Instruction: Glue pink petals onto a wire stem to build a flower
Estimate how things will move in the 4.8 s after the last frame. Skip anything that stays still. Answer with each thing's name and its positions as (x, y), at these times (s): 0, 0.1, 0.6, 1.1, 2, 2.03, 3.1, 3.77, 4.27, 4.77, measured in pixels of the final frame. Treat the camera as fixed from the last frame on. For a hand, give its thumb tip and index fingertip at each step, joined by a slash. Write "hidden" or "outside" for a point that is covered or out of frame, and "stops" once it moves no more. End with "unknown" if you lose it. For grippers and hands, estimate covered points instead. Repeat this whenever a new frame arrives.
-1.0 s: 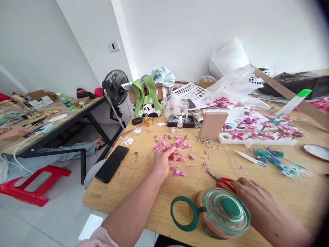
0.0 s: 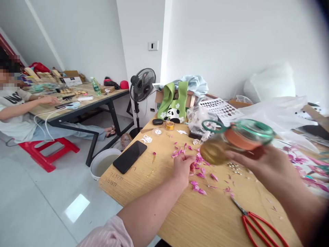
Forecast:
glass tea bottle with green lid: (218, 144) (213, 130) (183, 128) stops
white glue tube: (284, 199) (284, 199) (284, 199) (284, 199) (284, 199) (284, 199) (284, 199) (284, 199) (284, 198) (275, 166)
pink flower on wire stem: (195, 161) (196, 161) (197, 162) (202, 160) (221, 177) (223, 178) (220, 177) (218, 171) (218, 170) (224, 175)
left hand: (198, 157)/(195, 161) (199, 157)/(195, 162) (201, 156)/(197, 161) (207, 160)/(203, 166) (218, 175)/(212, 176) (216, 172)/(211, 174) (217, 181)/(220, 181) (217, 175)/(215, 172) (220, 176)/(213, 170) (225, 178)/(220, 175)

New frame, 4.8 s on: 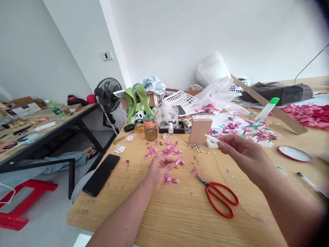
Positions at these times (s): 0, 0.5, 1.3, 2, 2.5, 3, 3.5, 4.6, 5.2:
white glue tube: (212, 139) (190, 155) (188, 157) (188, 157) (187, 158) (187, 158) (187, 158) (191, 156) (216, 166)
right hand: (218, 145)/(216, 145) (194, 151)/(191, 156) (189, 153)/(189, 161) (189, 153)/(190, 161) (188, 158)/(189, 161) (187, 158)/(189, 160) (187, 158)/(188, 161) (194, 158)/(193, 158) (202, 162)/(206, 157)

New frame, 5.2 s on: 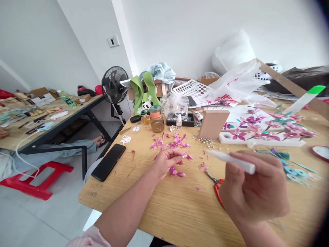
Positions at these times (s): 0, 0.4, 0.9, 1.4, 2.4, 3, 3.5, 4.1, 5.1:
white glue tube: (231, 161) (202, 147) (197, 149) stops
right hand: (215, 156)/(221, 151) (207, 142)/(203, 149) (203, 144)/(199, 151) (201, 144)/(199, 153) (198, 145)/(199, 155) stops

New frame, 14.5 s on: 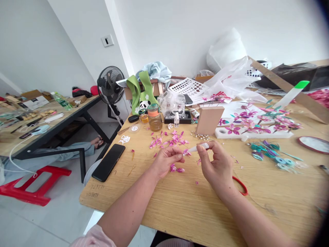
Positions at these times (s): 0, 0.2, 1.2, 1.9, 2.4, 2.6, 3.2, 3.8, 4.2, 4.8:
red-handled scissors: (240, 185) (240, 185) (240, 185) (240, 185) (222, 186) (219, 184) (220, 189) (230, 200) stops
white glue tube: (197, 148) (195, 148) (206, 142) (247, 181) (236, 176) (231, 174) stops
right hand: (199, 147)/(200, 151) (198, 147)/(199, 152) (208, 139)/(211, 139) (248, 178)/(250, 178) (223, 177)/(221, 177) (222, 185)/(220, 181) (217, 181)/(217, 184) (207, 168)/(205, 173) (208, 169)/(206, 173) (212, 168)/(209, 171)

